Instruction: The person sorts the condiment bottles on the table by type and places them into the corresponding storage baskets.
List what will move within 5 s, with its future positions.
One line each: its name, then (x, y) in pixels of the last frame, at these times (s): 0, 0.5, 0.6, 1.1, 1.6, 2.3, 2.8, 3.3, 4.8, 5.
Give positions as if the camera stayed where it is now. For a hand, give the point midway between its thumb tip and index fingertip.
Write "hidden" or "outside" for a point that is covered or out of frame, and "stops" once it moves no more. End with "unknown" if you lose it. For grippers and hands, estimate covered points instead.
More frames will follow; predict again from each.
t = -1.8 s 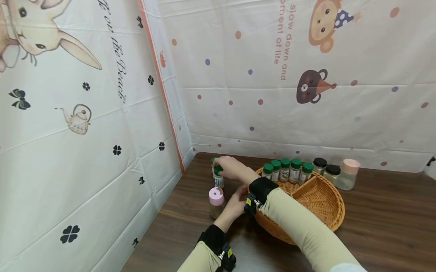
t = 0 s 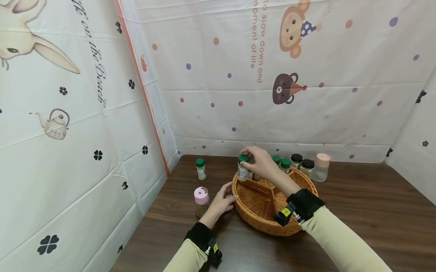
green-capped spice bottle: (243, 168) (255, 171) (258, 171) (265, 170) (274, 172) (276, 173) (275, 174) hidden (276, 172) (276, 172)
right hand: (242, 159) (255, 161) (258, 162) (268, 160) (276, 165) (278, 168) (275, 162) (257, 162) (222, 157) (217, 156)

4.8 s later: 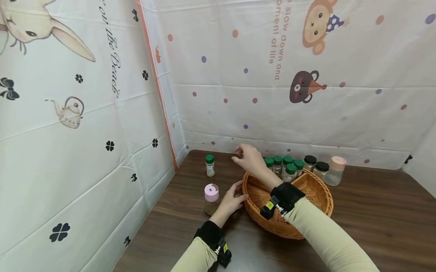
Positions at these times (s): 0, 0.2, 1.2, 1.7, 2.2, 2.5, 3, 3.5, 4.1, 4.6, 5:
green-capped spice bottle: (210, 165) (210, 165) (210, 165) (210, 165) (213, 167) (214, 169) (219, 169) (225, 165) (235, 165) (249, 167) (264, 170)
right hand: (235, 156) (230, 154) (215, 152) (209, 158) (211, 164) (215, 164) (219, 162) (226, 159) (236, 157) (252, 159) (267, 161)

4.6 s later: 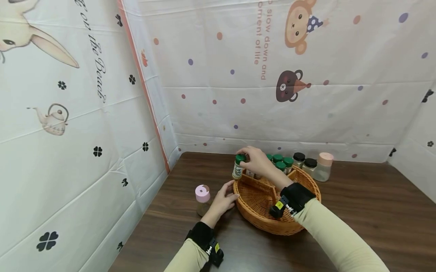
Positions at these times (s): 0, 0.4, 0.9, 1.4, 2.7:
green-capped spice bottle: (238, 167) (253, 169) (267, 168) (270, 173) hidden
right hand: (240, 159) (255, 160) (269, 160) (272, 165) (249, 169)

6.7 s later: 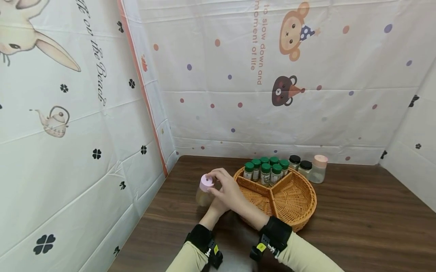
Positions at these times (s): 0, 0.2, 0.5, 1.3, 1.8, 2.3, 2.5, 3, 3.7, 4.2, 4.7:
lilac-capped jar of brown spice: (204, 190) (208, 184) (218, 176) (245, 181) (248, 189) stops
right hand: (207, 184) (213, 177) (223, 169) (249, 174) (250, 183) (252, 183) (254, 182) (263, 184) (278, 185) (290, 184) (312, 181)

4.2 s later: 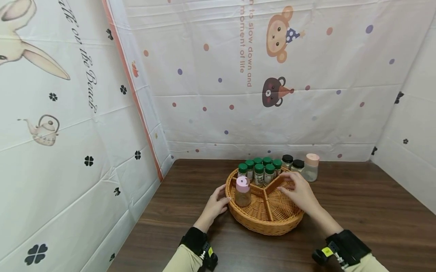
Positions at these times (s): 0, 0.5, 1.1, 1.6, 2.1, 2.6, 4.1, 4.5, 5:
frosted bottle with peach cap: (311, 167) (311, 167) (311, 167) (311, 167) (311, 167) (310, 167) (317, 176) (321, 181) (326, 186)
right hand: (282, 183) (303, 179) (319, 183) (323, 183) (324, 174) (322, 165) (325, 168) (331, 171) (338, 175)

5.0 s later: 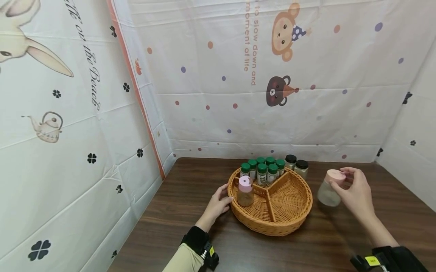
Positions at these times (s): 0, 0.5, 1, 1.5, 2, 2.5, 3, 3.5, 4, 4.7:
frosted bottle with peach cap: (331, 188) (331, 192) (323, 194) (316, 200) (310, 205) (301, 205) (279, 200) (264, 198) (254, 201) (256, 203)
right hand: (342, 177) (343, 181) (335, 183) (328, 188) (321, 193) (309, 193) (283, 188) (266, 187) (256, 193) (261, 195)

